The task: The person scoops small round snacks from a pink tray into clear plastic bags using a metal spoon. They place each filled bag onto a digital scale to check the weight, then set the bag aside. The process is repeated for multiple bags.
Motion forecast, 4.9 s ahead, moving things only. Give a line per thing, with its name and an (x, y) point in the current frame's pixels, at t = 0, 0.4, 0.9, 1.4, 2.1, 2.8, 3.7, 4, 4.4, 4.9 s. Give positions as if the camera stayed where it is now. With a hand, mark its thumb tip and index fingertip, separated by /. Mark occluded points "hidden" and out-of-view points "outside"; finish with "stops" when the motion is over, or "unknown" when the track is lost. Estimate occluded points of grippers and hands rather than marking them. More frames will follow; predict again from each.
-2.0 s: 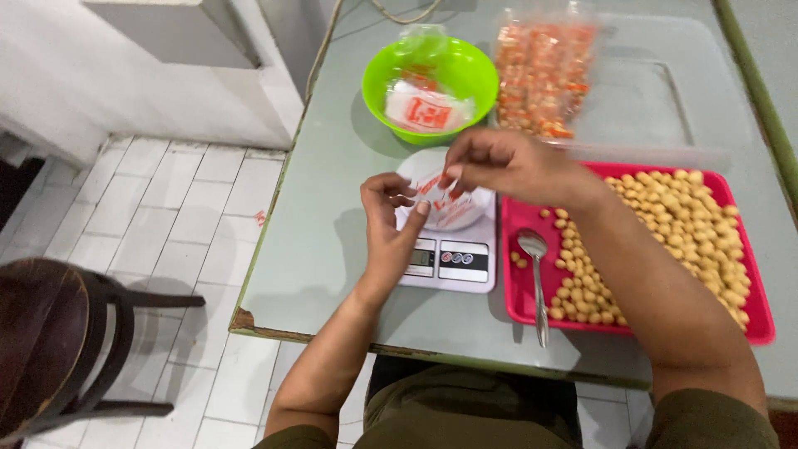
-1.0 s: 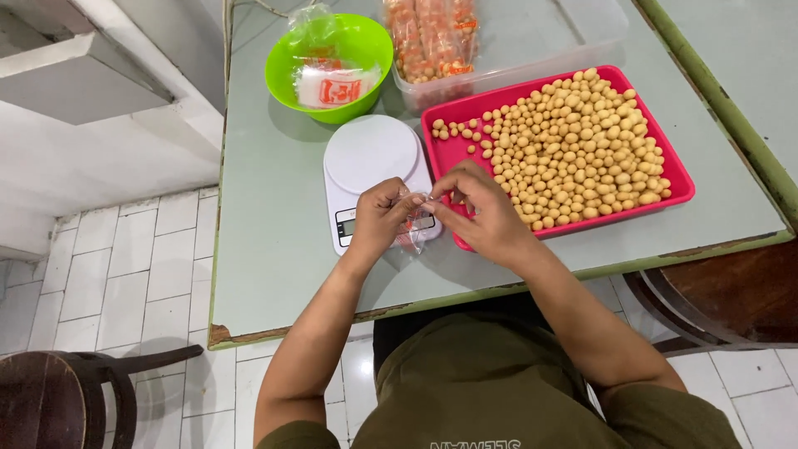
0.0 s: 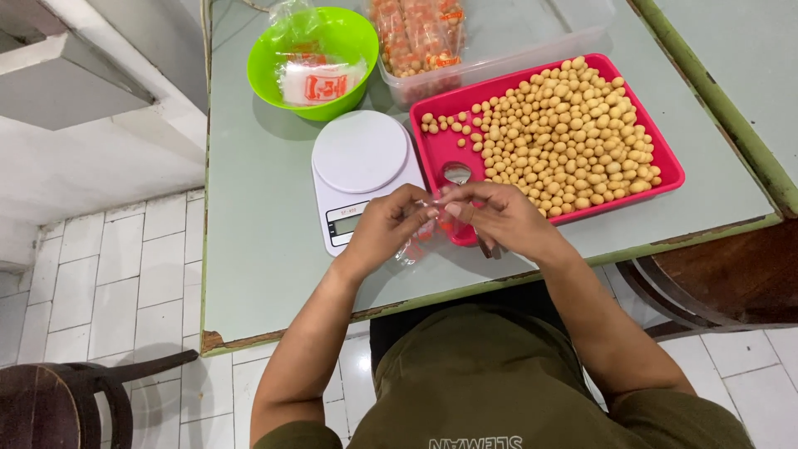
small clear plastic bag with orange print: (421, 232) (429, 217) (431, 198) (438, 198) (454, 205) (421, 225) (418, 226) (422, 223) (411, 237) (413, 229)
left hand: (436, 217)/(431, 207) (432, 215)/(422, 204) (426, 208)/(423, 196) (418, 198)/(418, 202) (439, 240)/(427, 187) (439, 243)/(445, 210) (438, 241)/(436, 209) (433, 244)/(436, 202) (444, 264)/(439, 217) (437, 252)/(438, 204)
right hand: (452, 207)/(439, 199) (458, 199)/(437, 195) (463, 193)/(439, 192) (462, 199)/(438, 195) (465, 230)/(447, 236) (430, 243)/(429, 250) (426, 246)/(432, 253) (429, 256)/(431, 262) (445, 258)/(437, 261) (470, 237)/(431, 224)

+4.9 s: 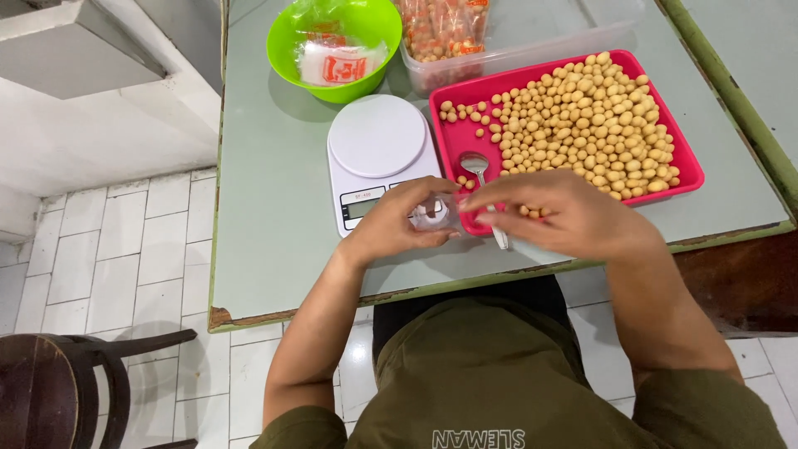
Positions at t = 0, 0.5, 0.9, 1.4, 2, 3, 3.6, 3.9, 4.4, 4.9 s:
small clear plastic bag with orange print: (431, 213) (437, 212) (434, 208) (433, 203) stops
metal spoon: (484, 191) (484, 191) (484, 191) (484, 191) (602, 91) (591, 102) (531, 110) (575, 173) (606, 197) (569, 126)
left hand: (454, 238)/(458, 189) (456, 238)/(457, 179) (459, 240)/(457, 176) (456, 234)/(448, 172) (458, 233)/(451, 173) (455, 230)/(447, 173) stops
right hand: (494, 221)/(457, 205) (467, 233)/(436, 196) (491, 214)/(466, 190) (500, 245)/(480, 215) (584, 113)/(581, 103) (585, 126)/(567, 118) (531, 119)/(512, 113) (572, 180)/(545, 174) (617, 199)/(591, 190) (568, 125)/(555, 120)

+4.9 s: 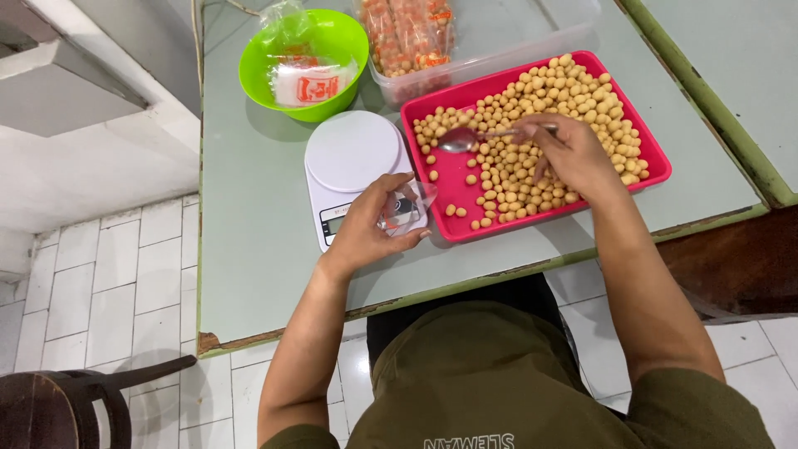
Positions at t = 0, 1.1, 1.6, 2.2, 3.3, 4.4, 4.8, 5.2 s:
small clear plastic bag with orange print: (407, 207) (412, 207) (418, 206) (424, 202) (388, 213) (390, 207) (392, 209) (401, 214)
metal spoon: (494, 133) (512, 191) (527, 166) (475, 170) (498, 76) (505, 175) (512, 174) (534, 137)
left hand: (428, 236)/(412, 178) (431, 234)/(417, 176) (434, 231)/(420, 176) (439, 237)/(422, 173) (374, 194)/(420, 188) (363, 174)/(418, 183) (368, 175)/(421, 185) (385, 180)/(431, 200)
right hand: (529, 127)/(517, 123) (545, 166)/(532, 174) (578, 143)/(559, 151) (501, 144)/(483, 155) (554, 45)/(541, 50) (535, 150)/(525, 154) (546, 146)/(538, 153) (583, 106)/(570, 114)

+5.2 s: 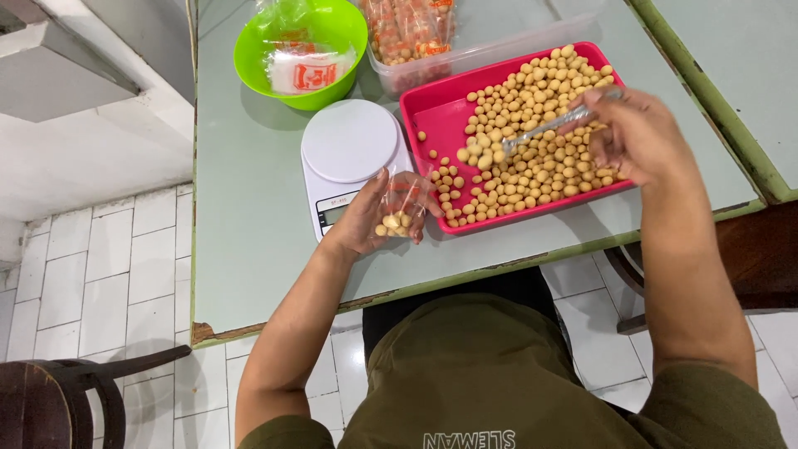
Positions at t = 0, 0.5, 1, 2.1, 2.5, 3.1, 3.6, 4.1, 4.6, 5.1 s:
small clear plastic bag with orange print: (401, 207) (408, 206) (399, 209) (379, 199) (381, 200) (383, 200) (383, 200) (382, 200) (384, 201) (401, 208)
metal spoon: (539, 130) (485, 118) (426, 160) (466, 105) (506, 171) (511, 186) (488, 101) (469, 99) (512, 178) (523, 163)
left hand: (386, 171)/(432, 193) (398, 172)/(442, 188) (387, 172)/(426, 189) (355, 177)/(412, 174) (362, 183)/(411, 180) (365, 184)/(416, 181) (361, 188)/(413, 183) (360, 189)/(413, 184) (362, 189)/(415, 184) (389, 203)/(429, 190)
right hand: (588, 99)/(574, 107) (521, 68)/(514, 87) (441, 140)/(426, 146) (499, 88)/(485, 92) (542, 156)/(521, 161) (554, 165)/(534, 166) (522, 83)/(512, 89) (499, 80)/(489, 86) (543, 157)/(528, 163) (563, 133)/(552, 144)

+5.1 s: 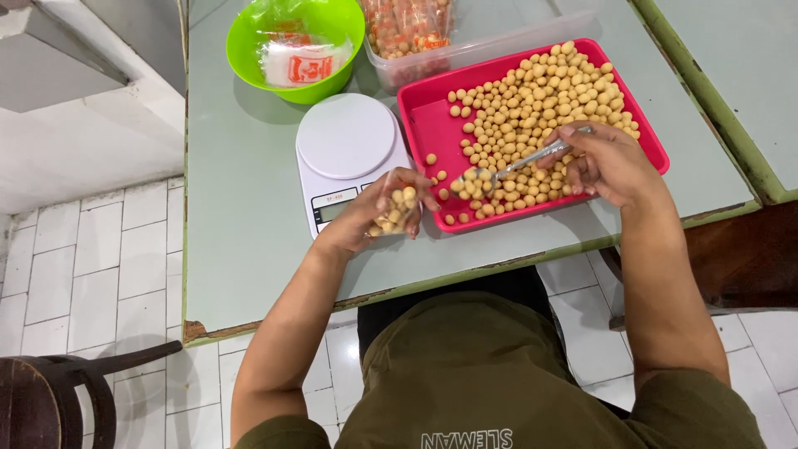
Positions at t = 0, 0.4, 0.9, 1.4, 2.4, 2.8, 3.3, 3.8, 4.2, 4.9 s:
small clear plastic bag with orange print: (398, 207) (411, 197) (414, 193) (392, 196) (397, 184) (385, 166) (376, 164) (380, 166) (386, 167) (414, 177)
metal spoon: (521, 162) (531, 113) (482, 117) (427, 133) (446, 144) (495, 67) (475, 114) (505, 176) (514, 188) (543, 130)
left hand: (386, 202)/(427, 188) (416, 213)/(431, 178) (418, 208)/(426, 176) (385, 195)/(402, 173) (408, 211)/(412, 162) (396, 199)/(394, 155) (386, 192)/(390, 149) (390, 196)/(396, 152) (395, 199)/(400, 154) (419, 210)/(421, 166)
right hand: (562, 132)/(551, 143) (596, 66)/(584, 81) (529, 60)/(522, 81) (456, 108)/(440, 106) (515, 128)/(492, 120) (560, 42)/(543, 45) (503, 81)/(498, 93) (539, 146)/(523, 158) (552, 162)/(537, 171) (594, 100)/(578, 108)

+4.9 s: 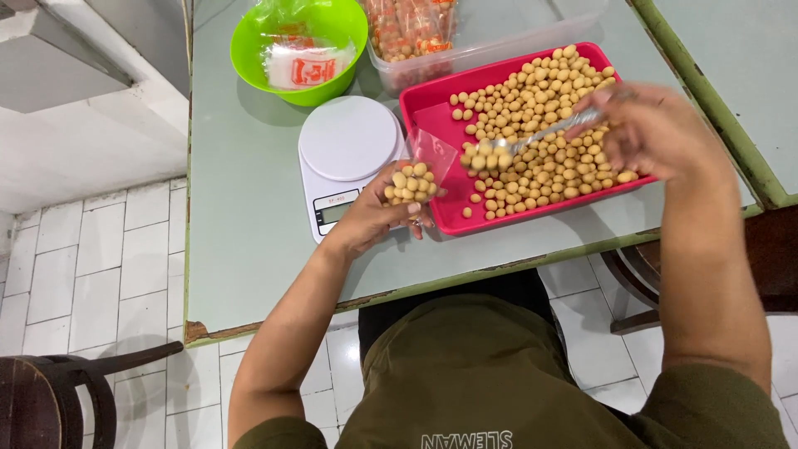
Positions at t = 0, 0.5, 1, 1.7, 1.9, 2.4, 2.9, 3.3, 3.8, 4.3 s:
small clear plastic bag with orange print: (415, 178) (417, 185) (401, 175) (385, 156) (383, 159) (373, 161) (380, 169) (391, 170) (387, 176) (392, 188)
metal spoon: (544, 132) (486, 107) (426, 129) (451, 190) (430, 183) stops
left hand: (420, 211)/(422, 168) (423, 216)/(429, 168) (412, 215)/(417, 164) (399, 192)/(393, 140) (399, 193)/(391, 137) (400, 196)/(378, 136) (397, 205)/(376, 146) (408, 208)/(391, 149) (397, 197)/(388, 154) (383, 216)/(379, 150)
right hand: (594, 103)/(579, 111) (525, 50)/(514, 72) (524, 133)/(496, 123) (469, 225)/(455, 211) (459, 237)/(460, 202) (404, 201)/(396, 195) (395, 217)/(394, 181) (395, 205)/(395, 186) (391, 218)/(387, 171) (399, 227)/(379, 191)

